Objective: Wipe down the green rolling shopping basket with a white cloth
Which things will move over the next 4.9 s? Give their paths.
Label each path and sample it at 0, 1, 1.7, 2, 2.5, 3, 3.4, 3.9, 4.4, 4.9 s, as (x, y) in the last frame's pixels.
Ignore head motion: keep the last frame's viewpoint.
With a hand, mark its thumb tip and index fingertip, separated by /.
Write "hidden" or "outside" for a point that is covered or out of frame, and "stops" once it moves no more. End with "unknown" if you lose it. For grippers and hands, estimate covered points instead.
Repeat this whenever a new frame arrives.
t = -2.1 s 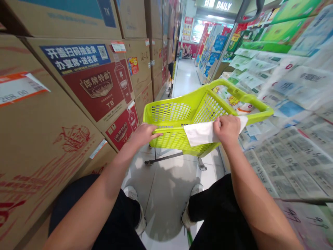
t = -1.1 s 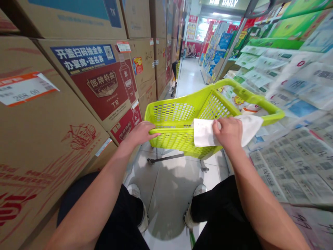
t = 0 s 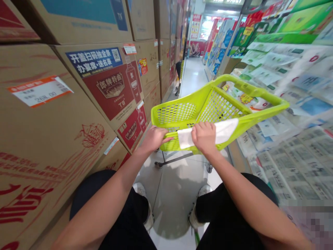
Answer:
white cloth: (207, 133) (210, 129) (224, 125) (206, 131) (223, 126) (227, 125) (200, 133) (196, 134) (201, 133) (215, 129)
right hand: (194, 129)/(194, 131) (199, 125)/(200, 126) (209, 121)/(209, 123) (190, 133)/(191, 126) (204, 125)/(205, 123) (214, 120)/(213, 123) (193, 132)/(193, 128) (186, 136)/(186, 128) (189, 134)/(191, 128) (197, 130)/(198, 126)

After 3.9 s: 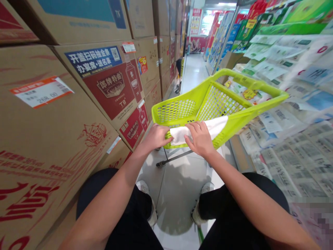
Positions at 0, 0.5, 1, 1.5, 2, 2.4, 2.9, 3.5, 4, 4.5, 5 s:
white cloth: (198, 131) (203, 131) (217, 127) (226, 122) (206, 128) (195, 134) (198, 132) (194, 134) (194, 133) (211, 127) (216, 128)
right hand: (187, 134)/(187, 126) (190, 131)/(192, 125) (199, 127)/(199, 123) (209, 122)/(208, 120) (208, 120)/(205, 119) (192, 128)/(195, 127) (196, 128)/(197, 125) (189, 129)/(190, 128) (181, 136)/(183, 128) (200, 125)/(198, 125) (206, 126)/(203, 125)

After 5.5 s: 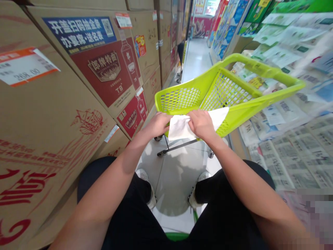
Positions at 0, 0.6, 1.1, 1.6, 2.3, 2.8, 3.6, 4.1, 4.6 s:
lime green shopping cart: (214, 100) (211, 99) (204, 100) (206, 101) (207, 101) (210, 98) (207, 99) stops
white cloth: (196, 124) (202, 124) (224, 113) (202, 127) (207, 124) (204, 120) (215, 114) (204, 118) (208, 119)
left hand: (173, 126)/(173, 123) (178, 131)/(176, 128) (180, 134)/(176, 130) (177, 135)/(176, 132) (174, 132)/(172, 130) (172, 127)/(170, 125) (172, 127)/(168, 124) (172, 127)/(170, 124) (171, 128)/(168, 126)
right hand: (191, 120)/(189, 119) (188, 124)/(187, 123) (211, 115)/(211, 115) (192, 122)/(194, 124) (194, 120)/(196, 122) (189, 121)/(187, 116) (200, 121)/(200, 107) (187, 131)/(189, 115) (213, 110)/(213, 110)

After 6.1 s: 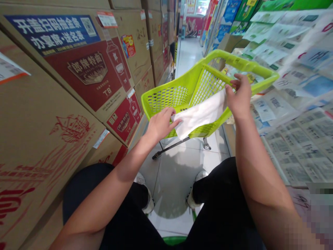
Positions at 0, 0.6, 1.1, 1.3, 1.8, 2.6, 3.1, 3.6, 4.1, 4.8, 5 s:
white cloth: (201, 115) (211, 112) (196, 119) (195, 121) (199, 122) (215, 113) (218, 111) (211, 116) (208, 118) (195, 123) (207, 118)
left hand: (180, 120)/(175, 117) (172, 124)/(162, 123) (169, 128)/(165, 123) (169, 130)/(164, 126) stops
right hand: (224, 85)/(231, 76) (195, 110)/(196, 112) (176, 125)/(178, 117) (182, 118)/(184, 118) (187, 118)/(189, 117) (202, 109)/(202, 111) (206, 105)/(207, 107) (202, 108)/(201, 110) (197, 111)/(198, 114) (188, 118)/(189, 118) (197, 111)/(198, 113)

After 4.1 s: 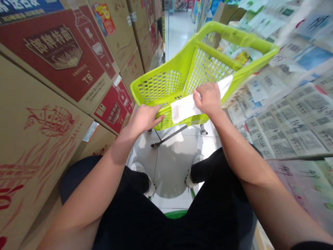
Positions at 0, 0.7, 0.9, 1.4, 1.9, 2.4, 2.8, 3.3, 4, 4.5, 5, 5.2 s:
white cloth: (201, 101) (189, 107) (200, 101) (204, 99) (206, 98) (208, 97) (205, 97) (198, 101) (210, 94) (205, 96) (210, 94) (189, 106)
right hand: (190, 94)/(191, 97) (181, 101)/(182, 103) (190, 93)/(191, 97) (194, 92)/(194, 96) (193, 93)/(193, 94) (193, 94)/(193, 94) (195, 94)/(194, 93) (188, 98)/(188, 95) (194, 93)/(192, 90) (191, 94)/(190, 92) (195, 92)/(194, 92) (176, 109)/(178, 103)

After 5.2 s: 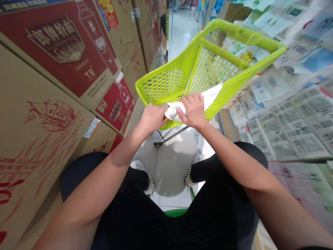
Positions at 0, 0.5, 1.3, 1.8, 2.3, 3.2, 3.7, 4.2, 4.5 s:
lime green shopping cart: (196, 77) (194, 78) (185, 78) (177, 76) (172, 75) (171, 75) (171, 75) (173, 76) (175, 76)
white cloth: (193, 104) (203, 101) (203, 99) (199, 105) (184, 108) (176, 104) (180, 122) (183, 115) (193, 116)
left hand: (169, 115)/(166, 111) (183, 123)/(179, 115) (166, 117)/(159, 115) (172, 118)/(171, 110) (160, 105)/(162, 104) (148, 90)/(153, 88) (162, 115)/(158, 123) (160, 103)/(154, 87) (164, 109)/(162, 94)
right hand: (180, 107)/(181, 102) (192, 99)/(191, 101) (193, 111)/(191, 105) (186, 117)/(187, 115) (187, 122)/(186, 99) (193, 114)/(184, 103) (201, 119)/(192, 118) (179, 117)/(185, 115) (165, 120)/(169, 118)

